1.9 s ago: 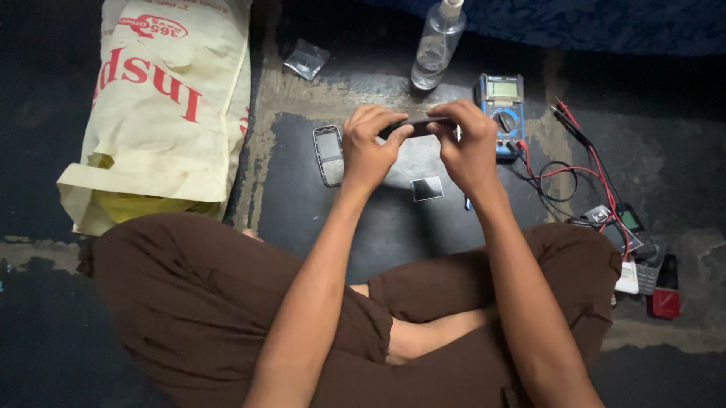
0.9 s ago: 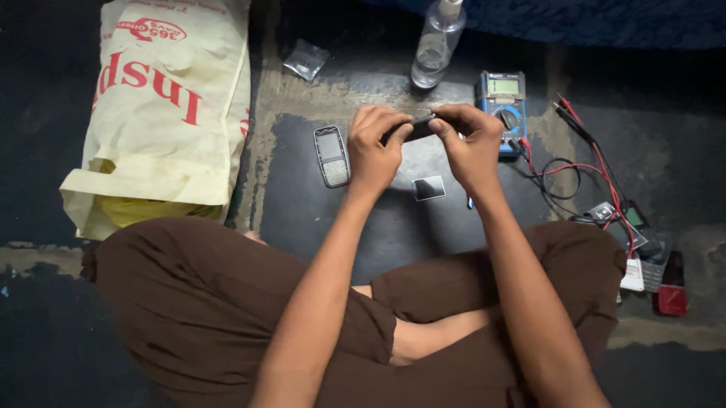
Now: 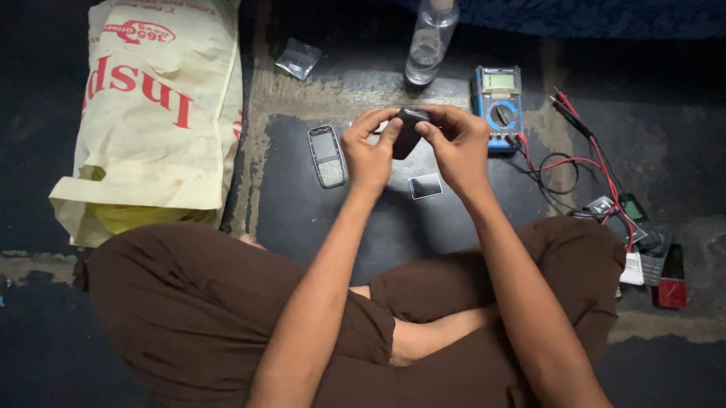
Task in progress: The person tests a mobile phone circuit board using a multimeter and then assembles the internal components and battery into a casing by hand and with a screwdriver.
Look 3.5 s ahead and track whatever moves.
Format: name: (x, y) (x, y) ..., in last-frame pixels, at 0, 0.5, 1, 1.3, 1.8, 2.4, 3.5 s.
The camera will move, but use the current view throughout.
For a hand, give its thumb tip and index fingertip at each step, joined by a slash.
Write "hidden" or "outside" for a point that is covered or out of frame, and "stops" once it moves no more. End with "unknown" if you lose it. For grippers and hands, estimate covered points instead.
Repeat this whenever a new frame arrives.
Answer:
grey phone body with circuit board: (408, 131) (414, 139) (412, 135) (410, 141) (408, 137) (438, 127) (419, 122)
phone front cover: (327, 156) (327, 156) (327, 156) (327, 156) (327, 156) (327, 156) (351, 124)
silver phone keypad: (330, 172) (330, 172) (330, 172) (330, 172) (330, 172) (330, 172) (355, 145)
left hand: (403, 119)/(399, 109) (412, 132)/(410, 115) (403, 118)/(401, 107) (408, 127)/(404, 116) (387, 119)/(384, 111) (417, 152)/(414, 143) (350, 125)/(350, 110)
right hand: (417, 124)/(421, 110) (427, 131)/(427, 119) (418, 137)/(419, 121) (417, 143)/(419, 128) (416, 145)/(418, 122) (458, 118)/(460, 109) (440, 116)/(432, 106)

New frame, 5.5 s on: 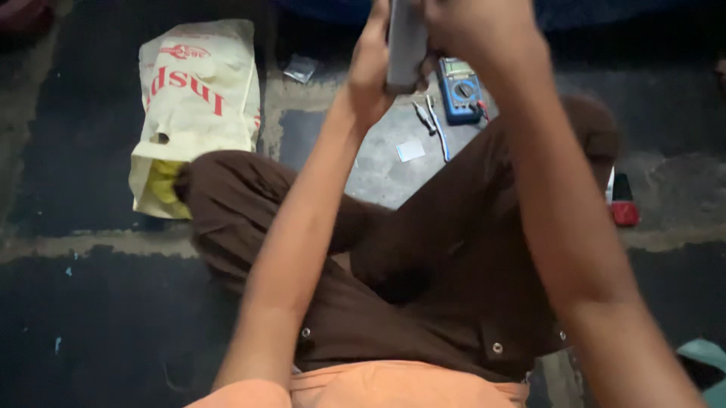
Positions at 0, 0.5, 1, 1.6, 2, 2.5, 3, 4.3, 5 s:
grey phone body with circuit board: (413, 43) (391, 78) (397, 86) (397, 85) (394, 68) (393, 60) (395, 63) (396, 71) (392, 82)
phone front cover: (399, 43) (384, 72) (391, 79) (390, 77) (389, 60) (388, 51) (389, 54) (392, 63) (380, 74)
silver phone keypad: hidden hidden hidden hidden hidden hidden hidden (383, 69) (381, 84)
left hand: outside/(430, 29) (366, 54)/(404, 74) (379, 68)/(407, 78) (405, 90)/(407, 88) (389, 72)/(391, 65) (388, 61)/(387, 51) (398, 85)/(380, 40) (403, 86)/(386, 57) (382, 82)/(381, 69)

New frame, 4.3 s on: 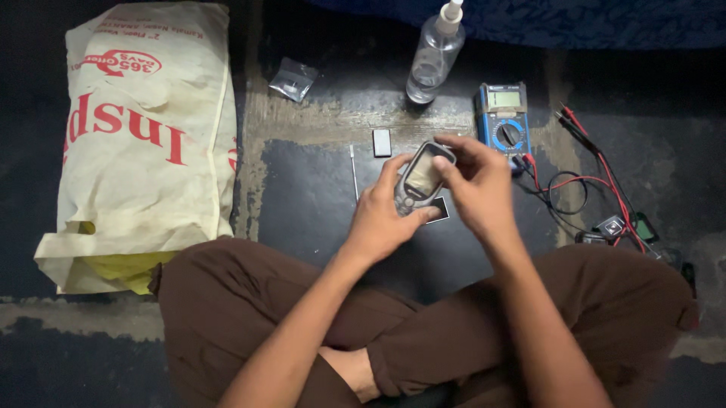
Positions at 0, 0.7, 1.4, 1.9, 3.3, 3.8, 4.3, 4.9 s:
grey phone body with circuit board: (424, 180) (415, 182) (395, 171) (406, 171) (416, 179) (406, 165) stops
phone front cover: (420, 178) (400, 180) (375, 163) (388, 162) (393, 172) (384, 162) stops
small LCD screen: (437, 211) (437, 211) (435, 191) (450, 159) (424, 158) (409, 145) stops
silver phone keypad: (407, 202) (402, 211) (390, 195) (399, 196) (408, 202) (399, 192) stops
left hand: (433, 208)/(410, 156) (401, 193)/(399, 154) (373, 179)/(392, 142) (384, 181)/(403, 141) (391, 187)/(414, 153) (382, 178)/(397, 146) (380, 179)/(396, 146) (380, 180)/(394, 153)
right hand: (436, 160)/(436, 137) (430, 160)/(423, 142) (435, 204)/(436, 183) (459, 152)/(460, 128) (433, 145)/(440, 128) (395, 215)/(403, 174) (394, 213)/(406, 179) (400, 207)/(405, 180)

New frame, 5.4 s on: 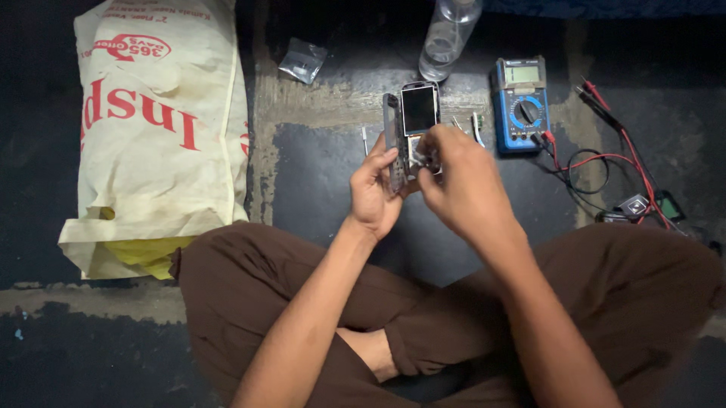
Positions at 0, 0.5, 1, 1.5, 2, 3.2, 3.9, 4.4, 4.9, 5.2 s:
grey phone body with circuit board: (422, 130) (421, 127) (417, 125) (408, 121) (407, 117) (403, 113) (406, 109) (410, 111) (410, 125) (417, 128)
phone front cover: (394, 141) (391, 141) (385, 137) (382, 137) (377, 131) (376, 131) (377, 129) (381, 130) (380, 140) (386, 153)
small LCD screen: (419, 109) (417, 109) (411, 105) (402, 101) (400, 97) (396, 90) (398, 88) (404, 89) (405, 104) (427, 96)
silver phone keypad: (422, 160) (407, 168) (401, 166) (393, 165) (390, 160) (391, 165) (391, 161) hidden hidden hidden
left hand: (390, 153)/(407, 124) (391, 151)/(406, 124) (385, 148)/(403, 122) (379, 145)/(396, 124) (379, 142)/(391, 125) (377, 140)/(392, 118) (378, 140)/(394, 120) (382, 143)/(397, 116) (380, 148)/(396, 126) (392, 161)/(408, 142)
right hand: (422, 170)/(426, 146) (407, 177)/(406, 147) (395, 199)/(398, 164) (413, 164)/(411, 154) (395, 163)/(397, 148) (399, 172)/(395, 153) (404, 166)/(397, 148) (402, 169)/(397, 148) (396, 176)/(393, 159) (393, 186)/(392, 177)

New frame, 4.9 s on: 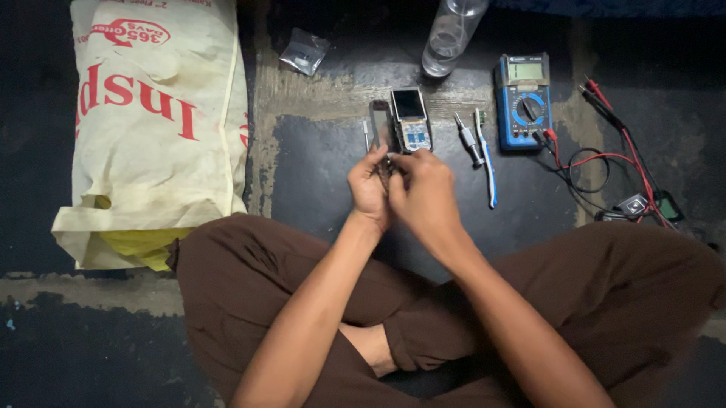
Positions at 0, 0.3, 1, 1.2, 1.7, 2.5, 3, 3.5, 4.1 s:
phone front cover: (381, 138) (386, 152) (383, 145) (380, 141) (378, 133) (375, 135) (359, 138) (366, 140) (383, 145)
small LCD screen: (408, 103) (430, 96) stops
silver phone keypad: hidden hidden (392, 168) (391, 166) (388, 158) (386, 154) (370, 153) (377, 158) (389, 163)
left hand: (381, 147)/(397, 125) (392, 160)/(409, 141) (358, 136)/(400, 127) (357, 133)/(398, 116) (359, 132)/(396, 122) (351, 133)/(384, 112) (343, 135)/(371, 112) (345, 139)/(370, 120) (389, 152)/(389, 133)
right hand: (397, 175)/(394, 158) (393, 184)/(392, 176) (412, 156)/(408, 139) (411, 157)/(406, 134) (399, 166)/(393, 146) (395, 169)/(386, 151) (380, 193)/(373, 155) (414, 140)/(407, 126) (427, 112)/(435, 76)

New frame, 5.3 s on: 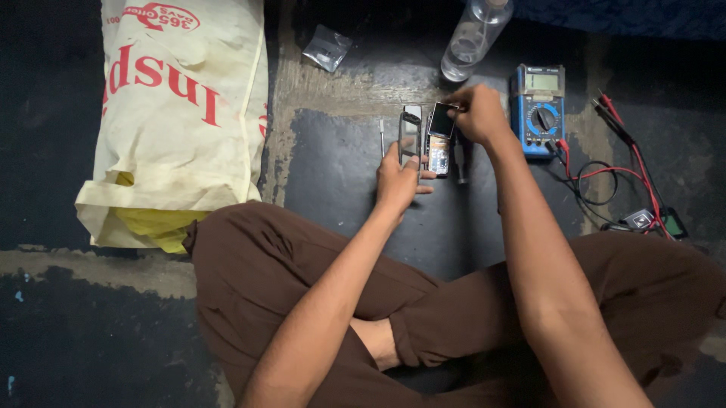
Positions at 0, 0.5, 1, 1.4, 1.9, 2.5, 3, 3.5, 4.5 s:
grey phone body with circuit board: (438, 148) (438, 148) (438, 148) (438, 148) (438, 148) (438, 148) (438, 148) (434, 148) (434, 164)
small LCD screen: (442, 120) (439, 124) (438, 123) (439, 128) (441, 127) (436, 129) (436, 129) (433, 122) (433, 135)
small metal screwdriver: (459, 158) (459, 158) (459, 158) (459, 158) (459, 158) (455, 163) (474, 142) hidden hidden
left hand: (414, 158)/(413, 139) (415, 159)/(413, 140) (421, 164)/(421, 152) (421, 164)/(421, 153) (422, 165)/(423, 152) (424, 165)/(424, 153) (419, 161)/(418, 153) (393, 141)/(408, 136) (410, 145)/(420, 146)
right hand: (452, 114)/(445, 99) (449, 120)/(443, 107) (444, 136)/(438, 107) (444, 127)/(439, 106) (444, 148)/(435, 112) (460, 159)/(474, 134) (480, 131)/(489, 116) (426, 135)/(444, 115) (432, 141)/(447, 127)

